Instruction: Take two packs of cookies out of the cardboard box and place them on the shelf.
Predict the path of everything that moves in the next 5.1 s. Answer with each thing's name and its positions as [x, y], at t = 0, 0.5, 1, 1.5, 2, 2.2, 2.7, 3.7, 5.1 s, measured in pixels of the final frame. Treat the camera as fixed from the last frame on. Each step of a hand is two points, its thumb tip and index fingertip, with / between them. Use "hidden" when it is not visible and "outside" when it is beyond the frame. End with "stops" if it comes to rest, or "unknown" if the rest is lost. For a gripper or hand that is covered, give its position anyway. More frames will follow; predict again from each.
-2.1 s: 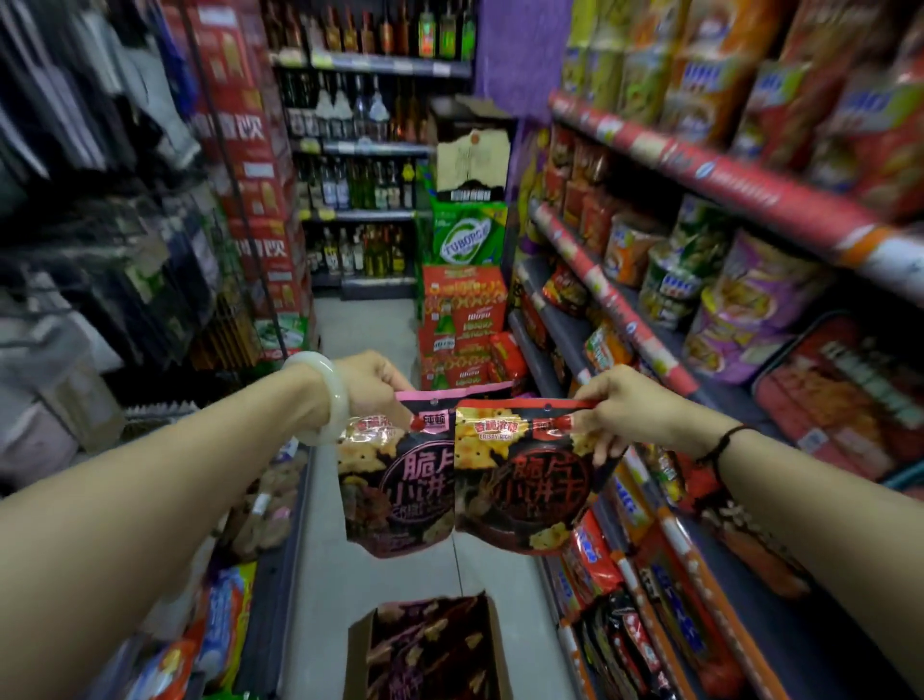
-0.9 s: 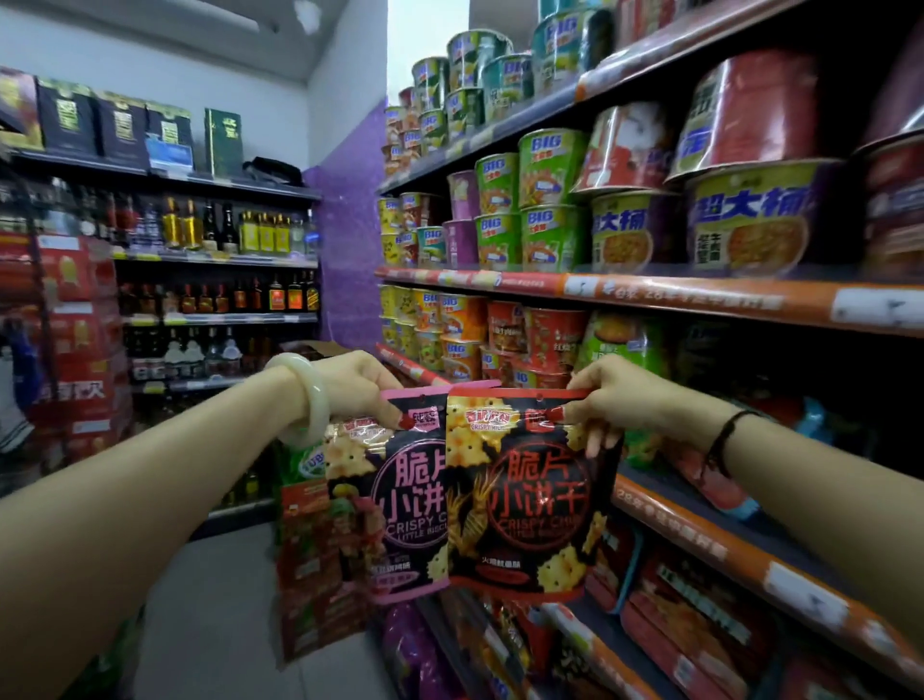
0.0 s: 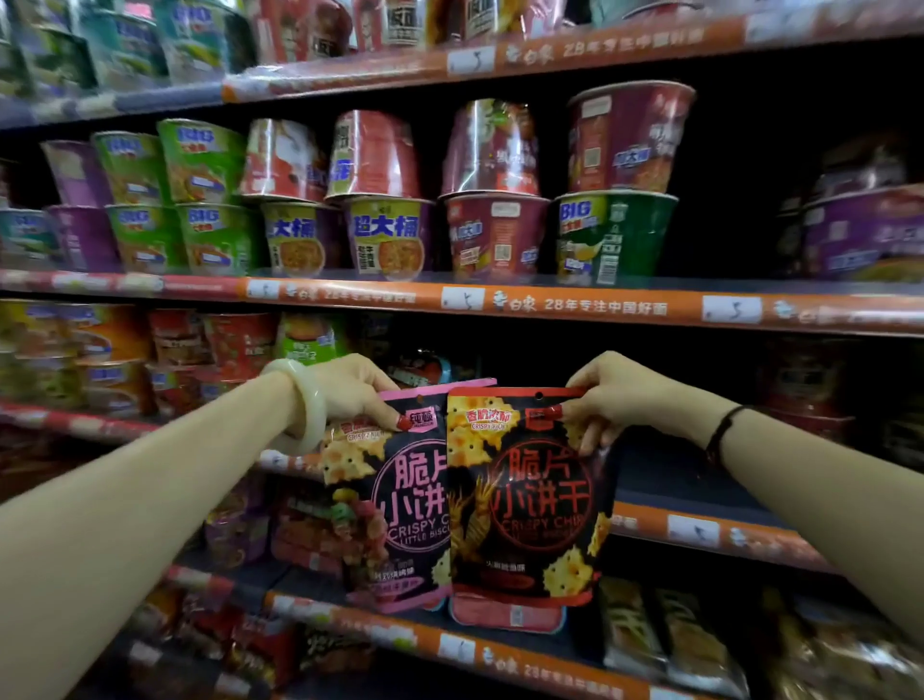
pink and black cookie pack: [396, 498] [547, 438] [609, 416] [603, 412] [599, 415] [600, 416] [600, 418] [597, 415] [590, 401]
red and black cookie pack: [527, 494] [669, 450] [722, 431] [718, 429] [711, 431] [717, 430] [716, 435] [705, 429] [693, 414]
left hand: [400, 427]/[417, 422] [542, 377]/[557, 375] [597, 366]/[604, 370] [603, 369]/[591, 370] [580, 380]/[583, 376] [582, 377]/[583, 375] [583, 381]/[583, 381] [598, 433]/[564, 426] [577, 417]/[563, 410]
right hand: [557, 410]/[561, 424] [704, 375]/[710, 390] [755, 362]/[769, 373] [748, 369]/[768, 375] [764, 376]/[772, 369] [764, 379]/[778, 383] [759, 386]/[770, 387] [730, 450]/[743, 437] [712, 427]/[730, 422]

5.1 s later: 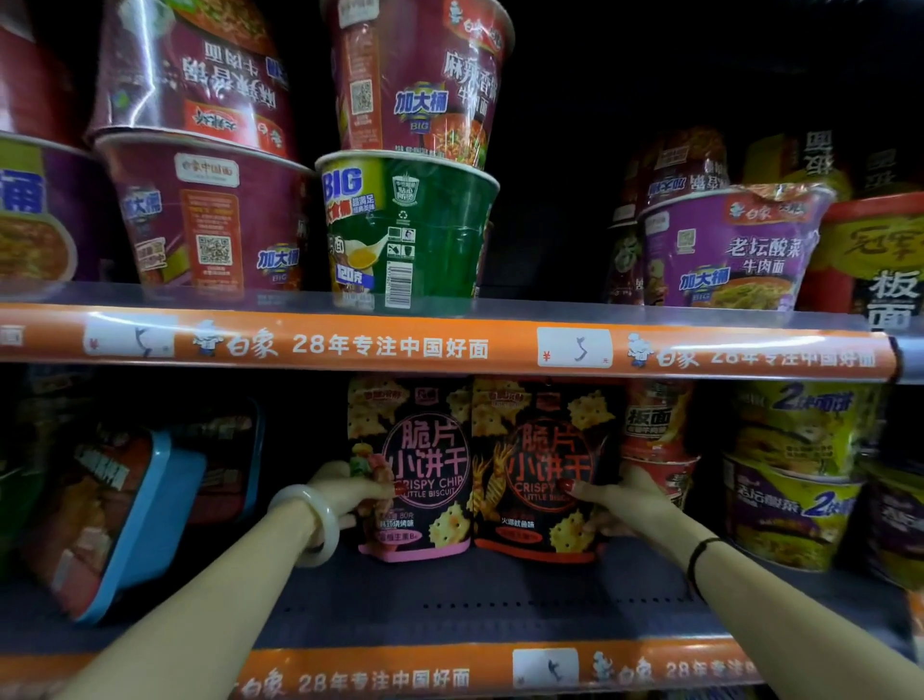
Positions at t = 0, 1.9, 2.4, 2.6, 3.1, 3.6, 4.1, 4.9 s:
pink and black cookie pack: [413, 469] [311, 568] hidden hidden hidden hidden hidden hidden
right hand: [565, 487]/[584, 475] outside unknown

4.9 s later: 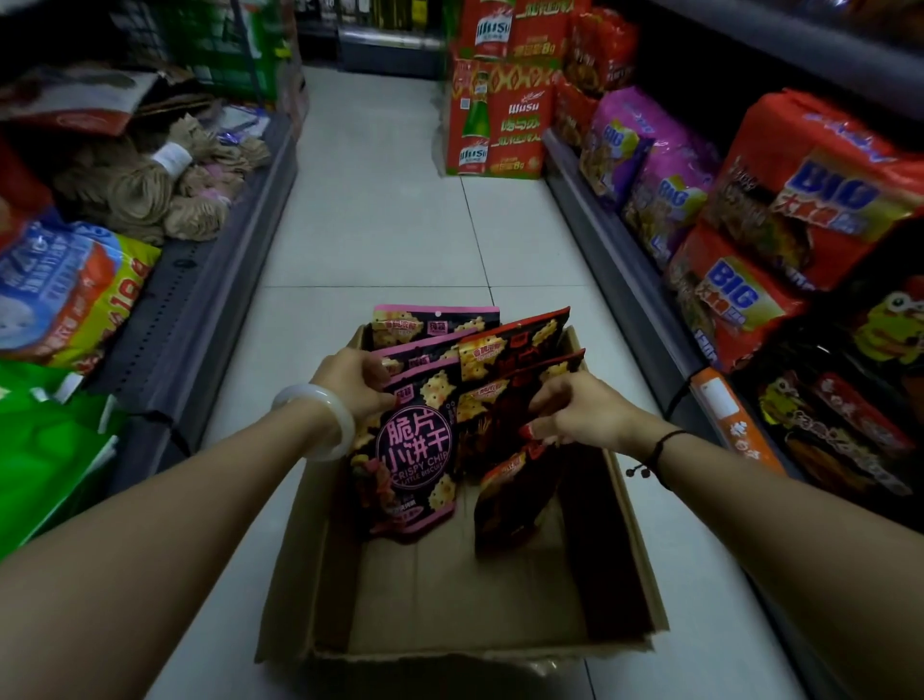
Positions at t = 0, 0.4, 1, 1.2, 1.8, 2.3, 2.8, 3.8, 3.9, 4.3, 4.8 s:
pink and black cookie pack: [409, 452] [413, 456] [413, 454] [413, 453] [406, 450] [405, 369] outside hidden hidden hidden hidden
red and black cookie pack: [515, 491] [517, 496] [508, 474] [508, 474] [515, 457] [547, 398] outside hidden hidden hidden hidden
left hand: [397, 397]/[391, 380] [388, 408]/[377, 387] [392, 413]/[389, 415] [386, 407]/[392, 414] [392, 409]/[395, 410] [389, 331]/[399, 330] outside unknown
right hand: [524, 429]/[527, 411] [525, 451]/[530, 424] [529, 434]/[534, 433] [539, 431]/[532, 432] [541, 401]/[538, 406] [575, 318]/[579, 327] outside unknown

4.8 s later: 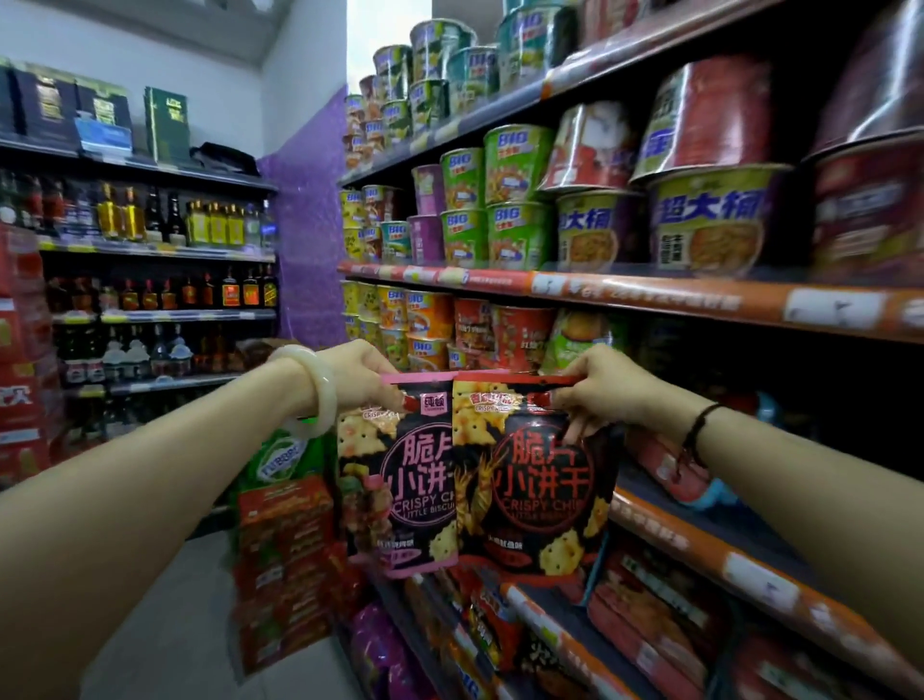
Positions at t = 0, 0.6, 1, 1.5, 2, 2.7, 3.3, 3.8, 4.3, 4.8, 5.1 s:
pink and black cookie pack: [404, 475] [628, 518] outside outside outside outside outside outside outside outside outside
red and black cookie pack: [533, 478] [841, 575] outside outside outside outside hidden hidden outside outside outside
left hand: [402, 408]/[391, 417] [628, 425]/[616, 436] [897, 471]/[896, 482] outside outside outside outside outside outside outside outside
right hand: [545, 400]/[555, 408] [875, 456]/[911, 479] outside unknown

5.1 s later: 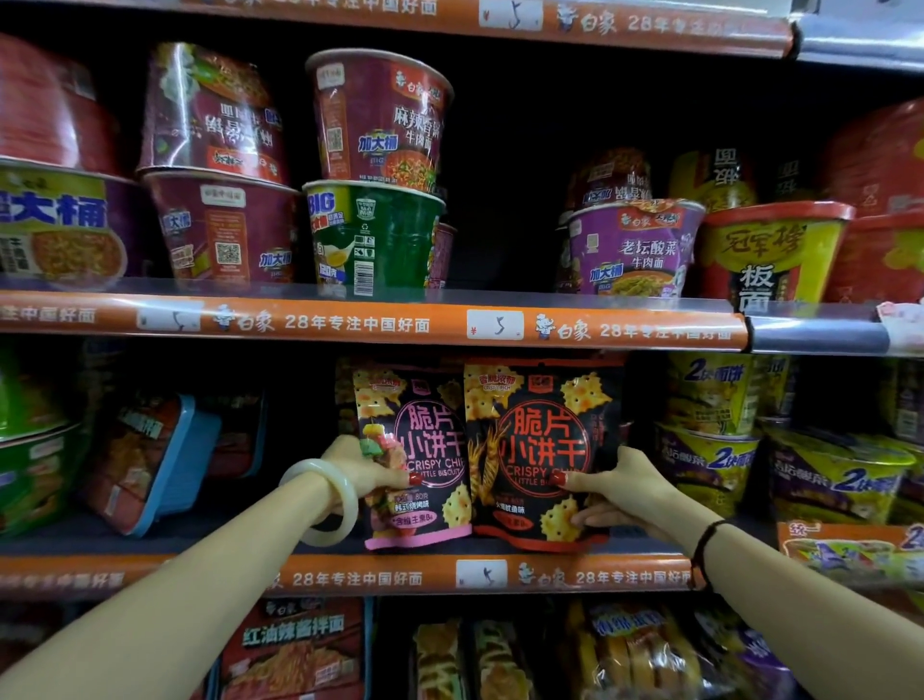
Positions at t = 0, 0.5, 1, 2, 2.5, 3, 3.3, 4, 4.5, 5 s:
pink and black cookie pack: [413, 456] [388, 442] [386, 434] [382, 440] [382, 440] [382, 440] hidden hidden hidden hidden
red and black cookie pack: [539, 455] [507, 443] [499, 435] [500, 425] [500, 425] [500, 425] hidden hidden hidden hidden
left hand: [411, 478]/[384, 472] [375, 465]/[374, 452] [372, 465]/[372, 451] [303, 525]/[296, 529] outside outside outside unknown
right hand: [559, 483]/[573, 467] [526, 469]/[541, 448] [512, 459]/[531, 438] [430, 497]/[448, 501] [209, 685]/[228, 672] outside outside outside outside outside

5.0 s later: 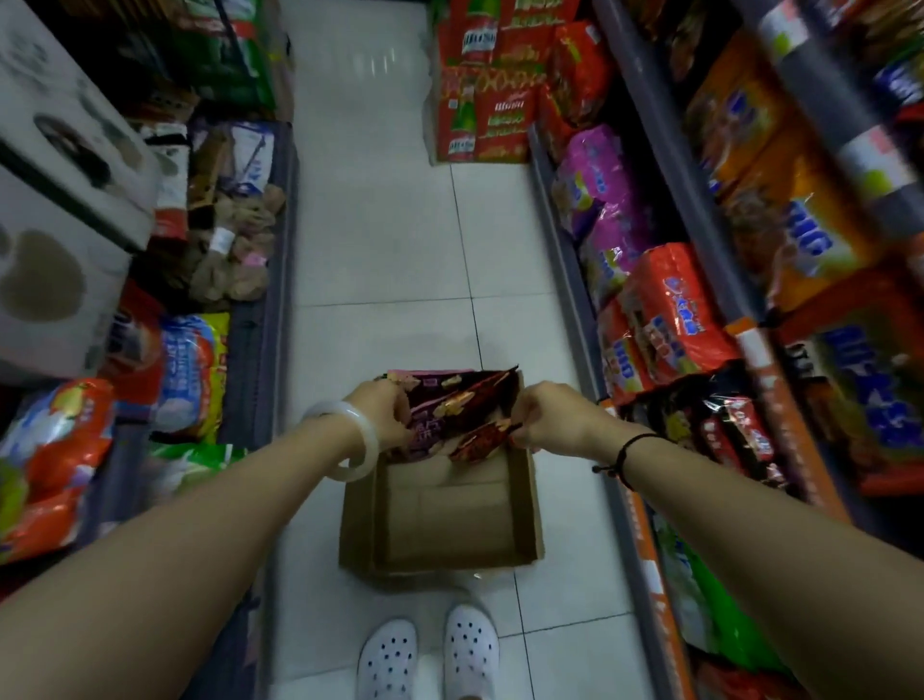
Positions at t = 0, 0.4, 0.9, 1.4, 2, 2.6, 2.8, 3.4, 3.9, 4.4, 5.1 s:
pink and black cookie pack: [422, 429] [422, 429] [422, 429] [418, 434] [419, 422] [417, 417] [414, 419] [412, 424] [414, 415] [418, 400] [408, 363]
red and black cookie pack: [484, 440] [484, 440] [484, 440] [479, 441] [480, 429] [478, 420] [474, 421] [477, 430] [488, 412] [494, 396] [517, 363]
left hand: [416, 433]/[408, 427] [420, 451]/[415, 445] [414, 441]/[413, 436] [408, 437]/[404, 425] [405, 415]/[401, 406] [397, 405]/[374, 393] [402, 411]/[396, 403] [398, 418]/[398, 416] [398, 405]/[401, 410] [405, 384]/[408, 389] [392, 328]/[389, 333]
right hand: [509, 433]/[512, 424] [490, 458]/[491, 452] [482, 455]/[483, 449] [487, 446]/[490, 442] [488, 420]/[505, 402] [481, 416]/[507, 391] [481, 419]/[502, 399] [493, 429]/[498, 419] [507, 417]/[505, 423] [516, 397]/[515, 403] [555, 338]/[553, 343]

